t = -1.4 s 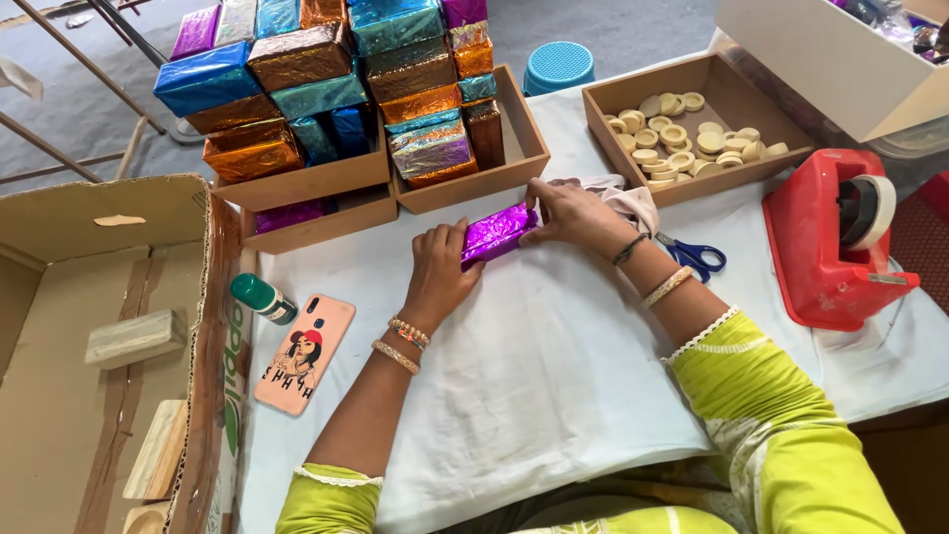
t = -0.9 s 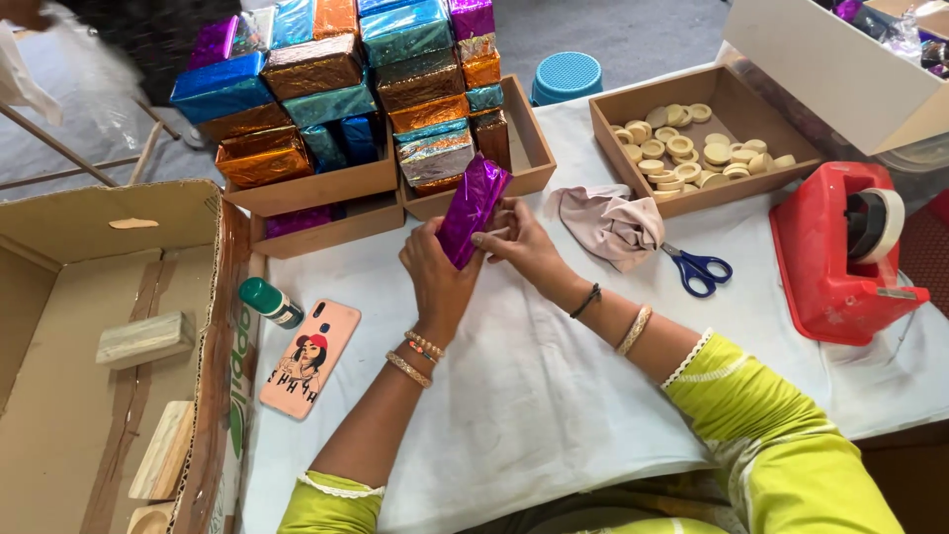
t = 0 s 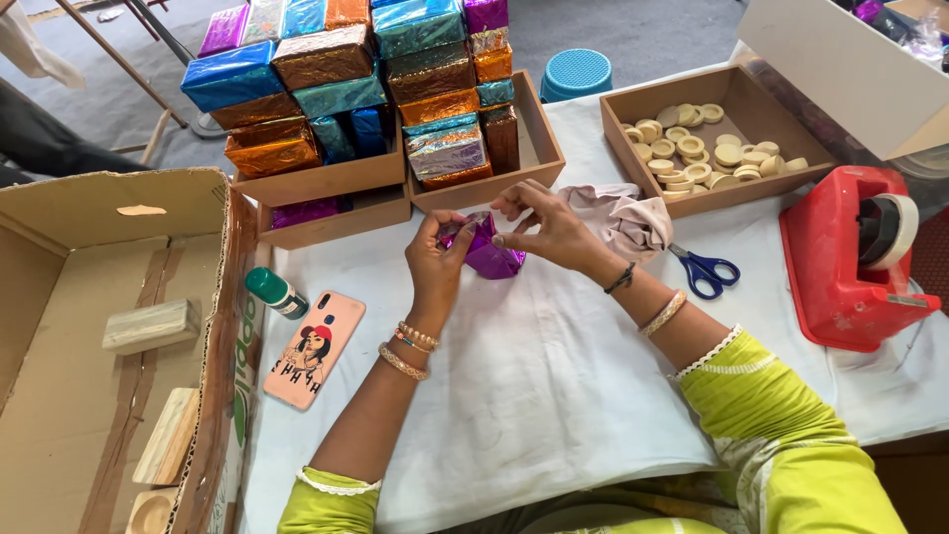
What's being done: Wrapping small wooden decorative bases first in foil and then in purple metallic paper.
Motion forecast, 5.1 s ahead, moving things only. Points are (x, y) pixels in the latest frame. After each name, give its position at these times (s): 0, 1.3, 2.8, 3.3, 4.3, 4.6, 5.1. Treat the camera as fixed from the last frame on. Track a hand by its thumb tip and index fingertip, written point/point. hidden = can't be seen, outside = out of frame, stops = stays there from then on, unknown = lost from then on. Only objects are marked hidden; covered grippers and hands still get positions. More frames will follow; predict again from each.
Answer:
left hand: (471, 228)/(465, 221) (482, 247)/(465, 238) (492, 248)/(487, 229) (491, 249)/(491, 233) (490, 248)/(491, 231) (489, 247)/(489, 230) (486, 240)/(471, 221)
right hand: (497, 244)/(494, 208) (499, 232)/(493, 202) (498, 232)/(496, 199) (501, 230)/(499, 199) (499, 231)/(500, 196) (505, 214)/(505, 189) (504, 226)/(504, 202)

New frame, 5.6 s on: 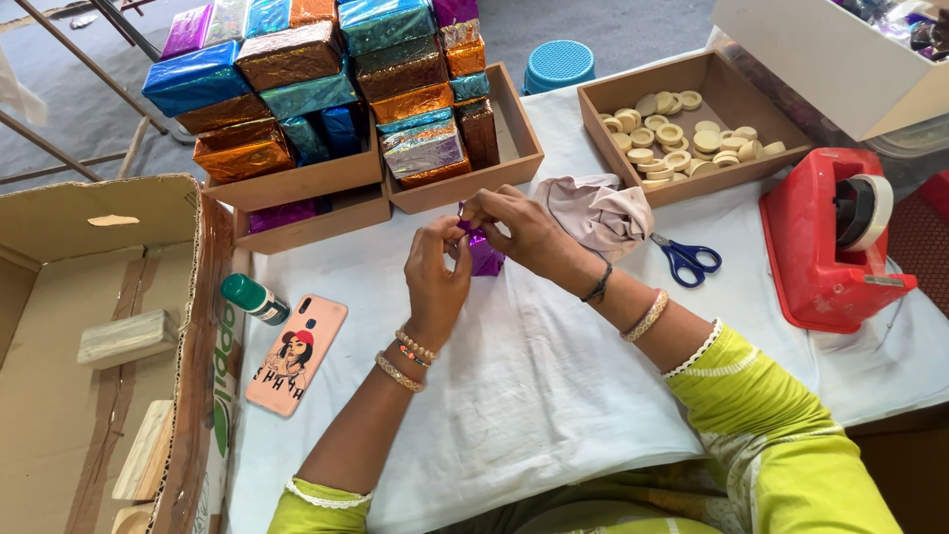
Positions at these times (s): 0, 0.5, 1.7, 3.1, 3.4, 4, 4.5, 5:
left hand: (466, 238)/(456, 219) (469, 242)/(464, 222) (483, 264)/(484, 232) (481, 265)/(484, 233) (481, 265)/(483, 237) (482, 272)/(480, 238) (481, 268)/(482, 236) (475, 267)/(474, 237)
right hand: (486, 230)/(472, 213) (480, 226)/(467, 201) (483, 219)/(477, 198) (484, 210)/(482, 186) (477, 208)/(467, 189) (458, 210)/(458, 199) (470, 219)/(467, 212) (479, 245)/(465, 224)

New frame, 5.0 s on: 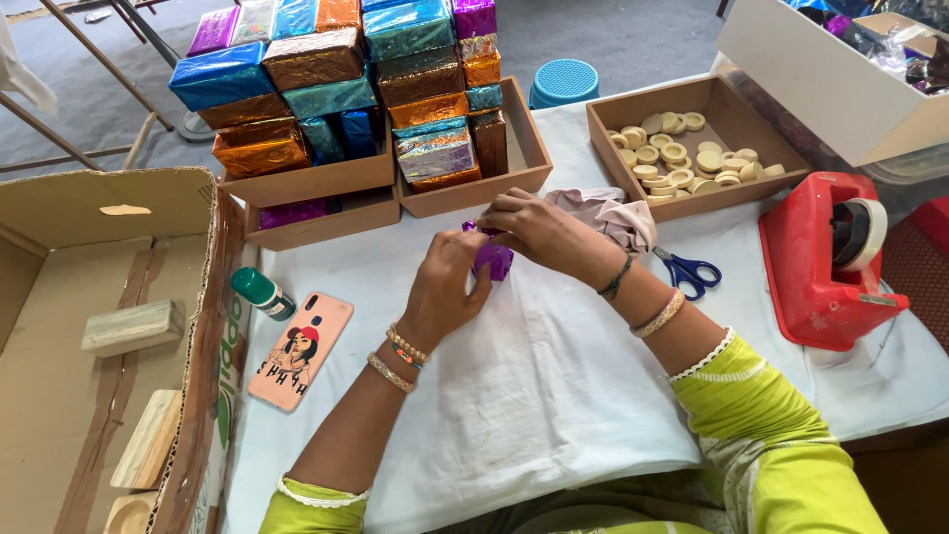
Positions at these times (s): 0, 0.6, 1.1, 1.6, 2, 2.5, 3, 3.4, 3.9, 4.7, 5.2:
piece of clear tape: hidden hidden hidden hidden hidden (893, 262) (893, 265) (893, 267) (893, 270) (889, 283) (886, 289)
left hand: (486, 267)/(487, 237) (481, 254)/(480, 222) (478, 247)/(481, 223) (481, 239)/(482, 215) (483, 241)/(484, 215) (486, 240)/(484, 217) (489, 242)/(490, 220) (489, 244)/(489, 218) (489, 242)/(489, 218) stops
right hand: (491, 246)/(479, 225) (492, 244)/(486, 231) (555, 250)/(555, 221) (879, 267)/(886, 272) (877, 270)/(889, 267) (901, 277)/(909, 281) outside (941, 257)/(925, 258) (920, 279)/(919, 269) (904, 299)/(935, 299) (882, 311)/(917, 322)

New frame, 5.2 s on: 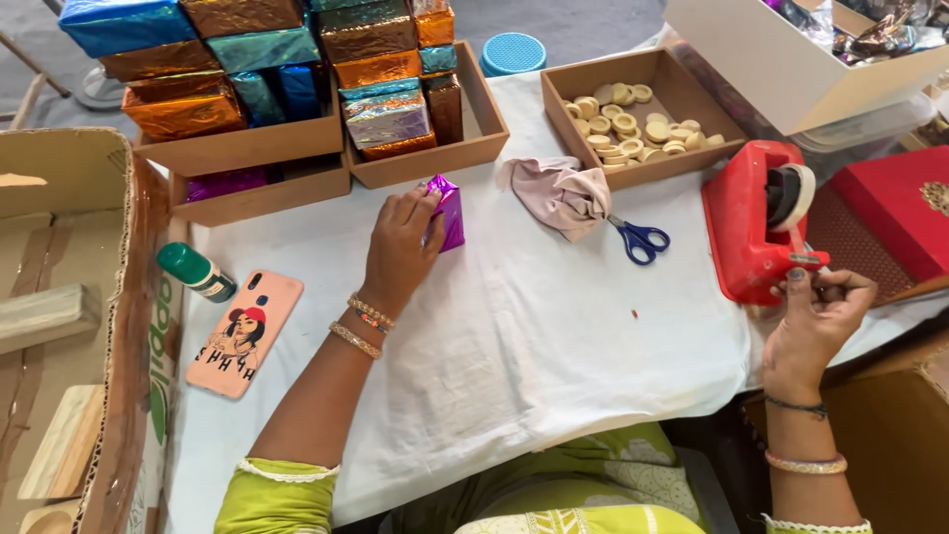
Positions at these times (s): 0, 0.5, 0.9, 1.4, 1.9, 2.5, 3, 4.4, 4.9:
piece of clear tape: (801, 255) (813, 271) (655, 230) (451, 178) (439, 180) (439, 179) hidden hidden hidden
right hand: (797, 274)/(824, 283) (790, 279)/(817, 292) (699, 263)/(722, 263) (448, 189)/(468, 170) (437, 196)/(444, 169) (442, 182)/(450, 162) (441, 196)/(449, 174) (438, 197)/(446, 177) (449, 200)/(449, 187)

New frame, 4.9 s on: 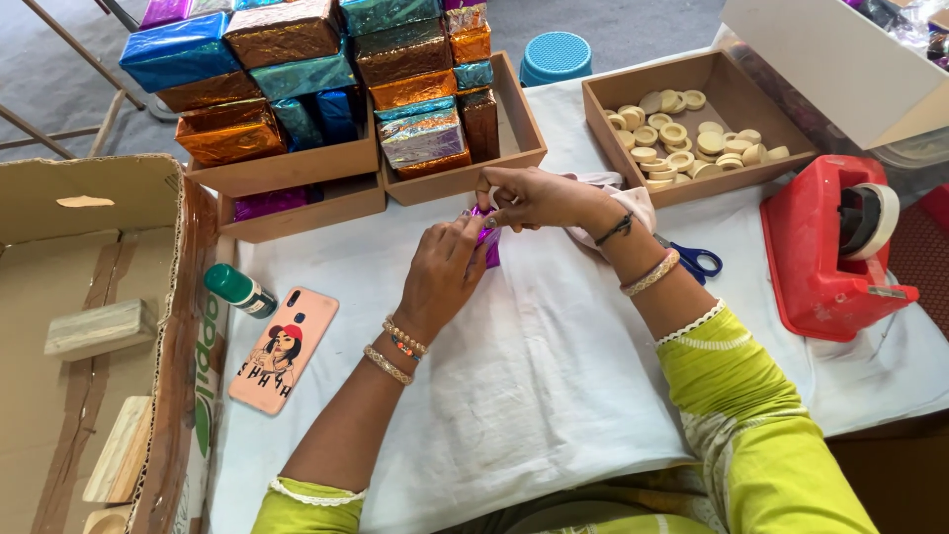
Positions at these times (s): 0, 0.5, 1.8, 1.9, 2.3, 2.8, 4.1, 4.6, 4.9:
block wrapped in purple metallic paper: (485, 237) (482, 235) (471, 230) (473, 223) (478, 221) (487, 217) (484, 240) stops
left hand: (484, 247)/(478, 219) (475, 241)/(471, 219) (463, 238)/(450, 204) (453, 232)/(438, 204) (457, 232)/(441, 219) (469, 244)/(446, 200) (485, 242)/(473, 218) (478, 234)/(472, 230) (479, 231)/(475, 229)
right hand: (487, 222)/(487, 208) (483, 217)/(475, 206) (480, 246)/(466, 215) (480, 231)/(473, 210) (483, 228)/(473, 207) (487, 225)/(489, 191) (483, 205)/(484, 184) (488, 217)/(475, 181) (501, 189)/(497, 176)

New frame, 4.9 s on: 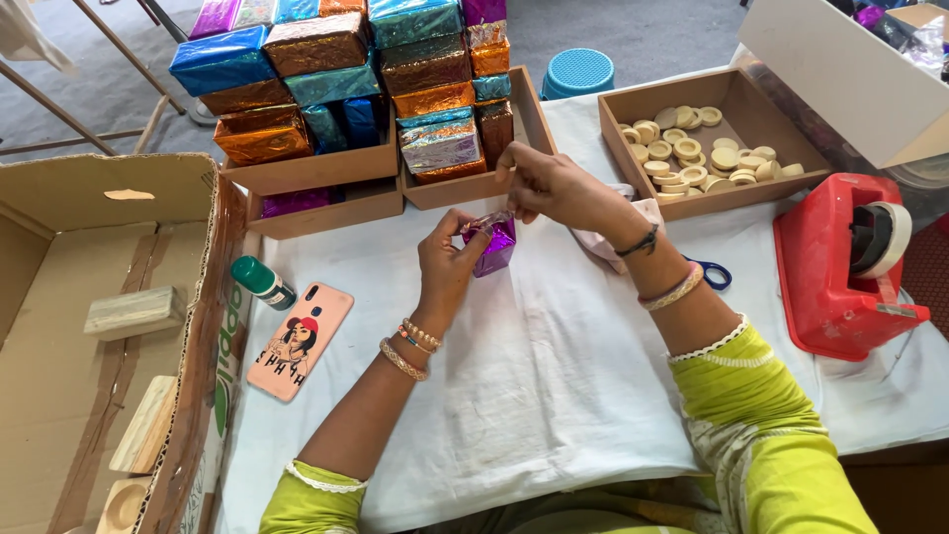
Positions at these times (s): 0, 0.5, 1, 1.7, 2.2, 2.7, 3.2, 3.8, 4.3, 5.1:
left hand: (487, 232)/(482, 229) (480, 225)/(479, 228) (481, 239)/(460, 238) (479, 238)/(478, 225) (483, 247)/(486, 223) (482, 248)/(484, 224) (480, 249)/(484, 224) (482, 241)/(478, 219) stops
right hand: (508, 191)/(505, 178) (489, 234)/(484, 205) (490, 234)/(478, 207) (486, 226)/(475, 195) (480, 202)/(480, 199) (475, 203)/(486, 199) (478, 214)/(479, 204) (494, 240)/(477, 224) (485, 243)/(491, 232) (899, 295)/(914, 298)

